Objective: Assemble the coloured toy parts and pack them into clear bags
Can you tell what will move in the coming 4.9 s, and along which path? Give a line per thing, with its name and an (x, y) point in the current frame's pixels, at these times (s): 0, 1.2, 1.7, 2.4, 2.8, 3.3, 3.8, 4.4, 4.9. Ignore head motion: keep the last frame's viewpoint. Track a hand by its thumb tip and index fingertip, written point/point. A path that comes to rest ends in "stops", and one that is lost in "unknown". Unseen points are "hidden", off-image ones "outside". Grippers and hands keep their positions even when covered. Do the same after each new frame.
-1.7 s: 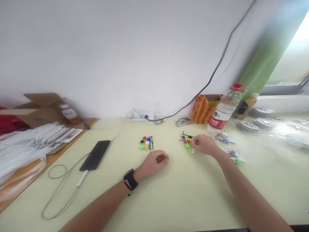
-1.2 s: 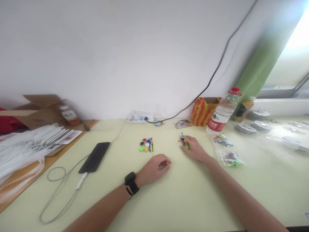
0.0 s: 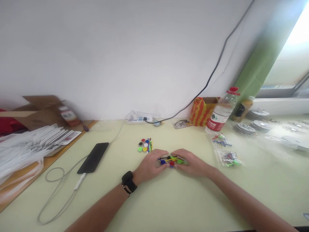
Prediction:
clear plastic bag: hidden (158, 126) (171, 138) (164, 134) (168, 136) (165, 129) (160, 129) (160, 131) (159, 124)
left hand: (169, 165)/(171, 155) (152, 116)/(151, 105) (165, 129)/(163, 129) (157, 130)/(157, 125) (158, 125)/(159, 123) (158, 123)/(156, 126) (157, 120)/(155, 124) (159, 123)/(157, 127) (156, 120)/(153, 122)
right hand: (177, 166)/(171, 156) (166, 120)/(164, 116) (170, 124)/(173, 127) (174, 134)/(167, 123) (176, 132)/(168, 125) (175, 120)/(176, 117) (171, 117)/(169, 118) (168, 122)/(169, 124) (171, 118)/(169, 118)

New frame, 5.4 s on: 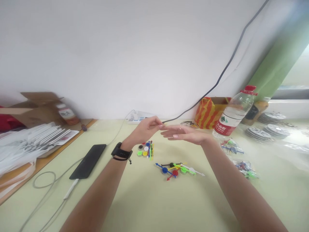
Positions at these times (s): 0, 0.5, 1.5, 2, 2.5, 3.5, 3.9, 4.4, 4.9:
black toy spinner arrow: (171, 165) (171, 165) (173, 148) (173, 140) (173, 121) (150, 140) (150, 141) (150, 142) hidden
blue toy spinner arrow: (165, 170) (165, 170) (165, 170) (165, 170) (165, 170) (167, 170) (169, 137) (180, 117) (167, 134)
left hand: (165, 125)/(163, 128) (176, 147)/(180, 117) (157, 135)/(157, 119) (157, 137)/(160, 125) (160, 138)/(166, 128) (157, 134)/(163, 125) (158, 133)/(164, 127) (158, 134)/(165, 126) (166, 139)/(173, 130)
right hand: (174, 139)/(161, 128) (176, 116)/(161, 127) (171, 173)/(162, 167) (173, 137)/(173, 138) (180, 119)/(181, 121) (160, 170)/(158, 168) (176, 127)/(176, 128) (191, 116)/(191, 115) (174, 130)/(174, 129)

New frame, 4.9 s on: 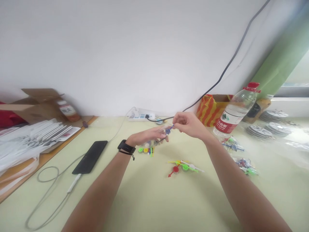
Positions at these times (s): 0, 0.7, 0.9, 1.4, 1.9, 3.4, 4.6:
clear plastic bag: (158, 133) (159, 135) (159, 136) (154, 126) (158, 126) (161, 128) (165, 127)
blue toy spinner arrow: (168, 131) (159, 139) (158, 139) (151, 126) (152, 125) (155, 127) (159, 127)
red toy spinner arrow: (175, 169) (175, 169) (175, 169) (175, 169) (175, 169) (169, 145) (174, 115)
yellow toy spinner arrow: (178, 162) (178, 162) (178, 162) (178, 162) (177, 164) (172, 147) (175, 122)
left hand: (166, 136)/(174, 128) (164, 138)/(172, 130) (163, 131)/(171, 129) (155, 120)/(157, 126) (157, 123)/(157, 124) (160, 133)/(159, 131) (165, 133)/(166, 128)
right hand: (175, 127)/(175, 126) (170, 130)/(168, 135) (173, 133)/(171, 134) (180, 130)/(181, 130) (175, 168)/(170, 164) (168, 143)/(169, 141) (178, 110)/(177, 112)

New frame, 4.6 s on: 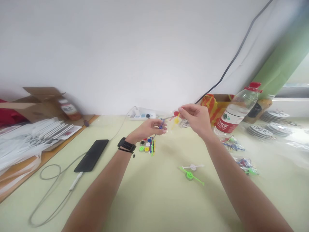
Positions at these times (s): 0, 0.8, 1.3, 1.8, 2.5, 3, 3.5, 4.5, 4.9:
clear plastic bag: (167, 126) (169, 126) (166, 123) (167, 122) (166, 121) (166, 123) (169, 122) (170, 120) (170, 120)
red toy spinner arrow: (176, 113) (168, 134) (164, 131) (165, 131) (164, 130) (164, 132) (168, 133) (168, 129) (168, 130)
yellow toy spinner arrow: (177, 121) (172, 136) (168, 132) (169, 133) (168, 132) (168, 134) (172, 135) (172, 131) (173, 132)
green toy spinner arrow: (190, 175) (190, 175) (190, 175) (191, 175) (182, 168) (183, 110) (176, 106) (176, 119) (176, 119)
white toy spinner arrow: (193, 168) (193, 168) (193, 168) (193, 168) (186, 166) (184, 111) (177, 110) hidden hidden
left hand: (167, 132)/(168, 127) (167, 131)/(168, 126) (164, 127)/(163, 125) (165, 127)/(164, 124) (164, 127)/(163, 123) (164, 130)/(163, 126) (167, 129)/(167, 125) stops
right hand: (180, 109)/(179, 111) (181, 110)/(181, 109) (186, 174)/(180, 164) (187, 177)/(180, 172) (179, 168)/(174, 165) (192, 107)/(192, 105) (185, 106)/(188, 106) (179, 116)/(178, 115) (185, 114)/(179, 114)

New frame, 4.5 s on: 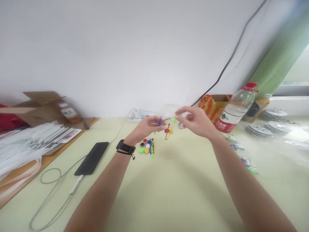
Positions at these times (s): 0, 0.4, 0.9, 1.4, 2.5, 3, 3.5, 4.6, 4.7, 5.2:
clear plastic bag: (169, 122) (169, 121) (168, 123) (169, 124) (171, 129) (173, 128) (170, 131) (176, 157) (175, 157) (177, 161)
blue toy spinner arrow: (160, 122) (160, 123) (159, 124) (160, 126) (165, 130) (175, 130) (168, 133) (169, 153) (166, 154) (170, 160)
red toy spinner arrow: (167, 131) (168, 132) (165, 133) (169, 134) (171, 139) (171, 138) (171, 138) (175, 160) (176, 162) (181, 166)
yellow toy spinner arrow: (171, 132) (172, 133) (168, 135) (171, 136) (173, 140) (177, 135) (171, 140) (178, 165) (178, 166) (181, 171)
green toy spinner arrow: (175, 121) (175, 121) (174, 121) (171, 124) (171, 134) (176, 132) (172, 136) (177, 157) (176, 160) (181, 165)
left hand: (166, 128)/(165, 124) (167, 129)/(165, 125) (165, 130)/(164, 126) (168, 132)/(167, 127) (170, 136)/(168, 131) (165, 129)/(164, 122) (169, 129)/(169, 133) (168, 164)/(166, 145) (169, 165)/(166, 145) (174, 172)/(171, 149)
right hand: (178, 118)/(177, 117) (184, 116)/(178, 116) (183, 116)/(178, 118) (179, 119)/(174, 121) (173, 125)/(174, 126) (175, 123)/(176, 126) (174, 126)/(176, 128) (178, 146)/(178, 150) (179, 147)/(179, 151) (182, 148)/(179, 150)

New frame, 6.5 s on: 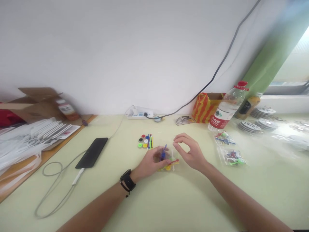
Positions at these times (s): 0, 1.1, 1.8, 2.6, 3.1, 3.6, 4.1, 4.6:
clear plastic bag: (168, 157) (170, 152) (170, 150) (171, 152) (169, 158) (165, 165) (163, 159) (164, 158)
black toy spinner arrow: hidden (165, 155) (163, 153) hidden hidden (161, 163) (160, 160) hidden
blue toy spinner arrow: (164, 154) (169, 154) (170, 152) (167, 151) (167, 156) (168, 160) (167, 156) (165, 156)
red toy spinner arrow: (170, 164) hidden hidden (171, 158) (167, 165) (165, 170) (161, 166) (163, 164)
yellow toy spinner arrow: (168, 168) (169, 165) (168, 162) (168, 163) (165, 169) (163, 173) (161, 170) (163, 166)
green toy spinner arrow: hidden (172, 159) (173, 155) (171, 154) (171, 161) (168, 166) (167, 163) (167, 160)
left hand: (171, 161)/(170, 152) (171, 163)/(170, 152) (170, 160)/(168, 153) (170, 159)/(170, 152) (168, 155)/(167, 152) (164, 150)/(164, 152) (160, 145)/(159, 148) (163, 147)/(163, 149)
right hand: (176, 145)/(175, 147) (177, 152)/(178, 153) (177, 151)/(177, 154) (178, 145)/(177, 145) (173, 155)/(172, 154) (169, 161)/(164, 154) (170, 158)/(169, 153) (172, 148)/(170, 148)

